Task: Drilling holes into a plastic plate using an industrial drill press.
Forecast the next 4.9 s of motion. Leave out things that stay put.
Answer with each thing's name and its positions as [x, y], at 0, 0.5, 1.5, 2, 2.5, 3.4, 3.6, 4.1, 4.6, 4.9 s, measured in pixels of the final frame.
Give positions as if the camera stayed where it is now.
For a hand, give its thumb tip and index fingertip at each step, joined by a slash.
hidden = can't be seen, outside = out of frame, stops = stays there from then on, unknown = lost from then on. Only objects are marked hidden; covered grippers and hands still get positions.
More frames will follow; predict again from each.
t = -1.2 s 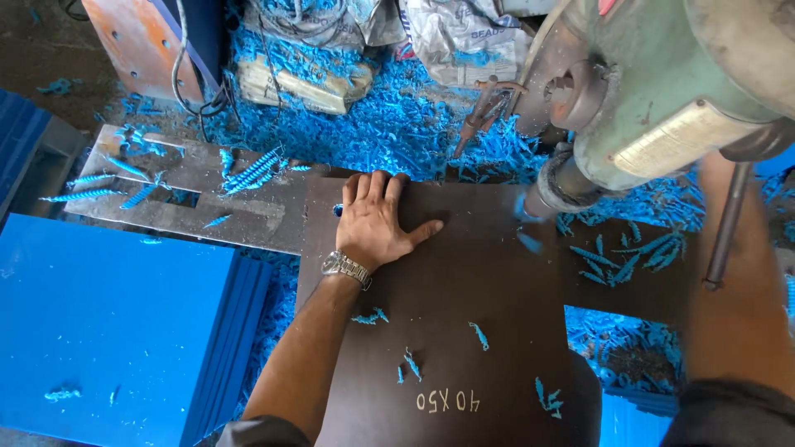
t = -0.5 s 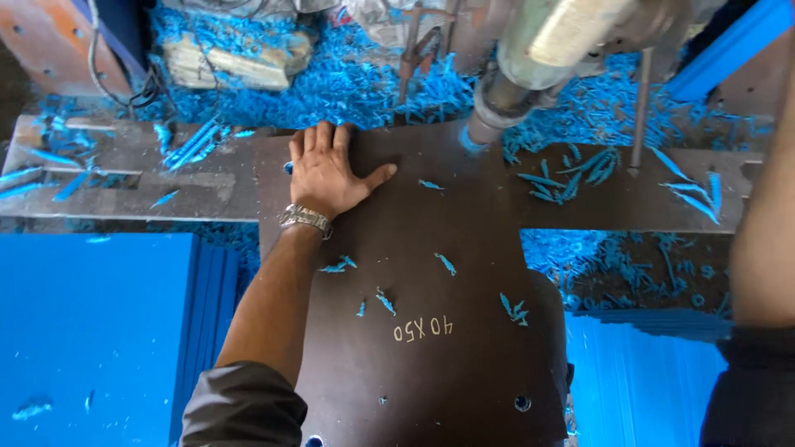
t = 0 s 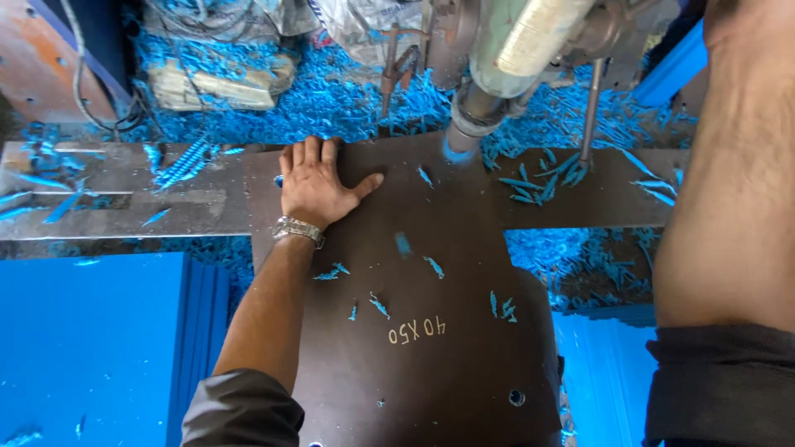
brown board marked 40X50: [402, 302] [393, 301] [392, 301] [387, 302] [387, 302] [369, 326] [357, 325] [394, 320] [427, 343] [435, 362]
metal spoked drill press feed handle: hidden [602, 39] [605, 41] [618, 43] [622, 61] [586, 74] stops
left hand: [380, 178]/[332, 138] [380, 183]/[335, 133] [381, 180]/[339, 134] [382, 182]/[339, 132] [382, 183]/[340, 137] [329, 208]/[284, 163] [303, 223]/[247, 185] [279, 296]/[210, 287] [305, 390]/[241, 394] [314, 432]/[256, 430]

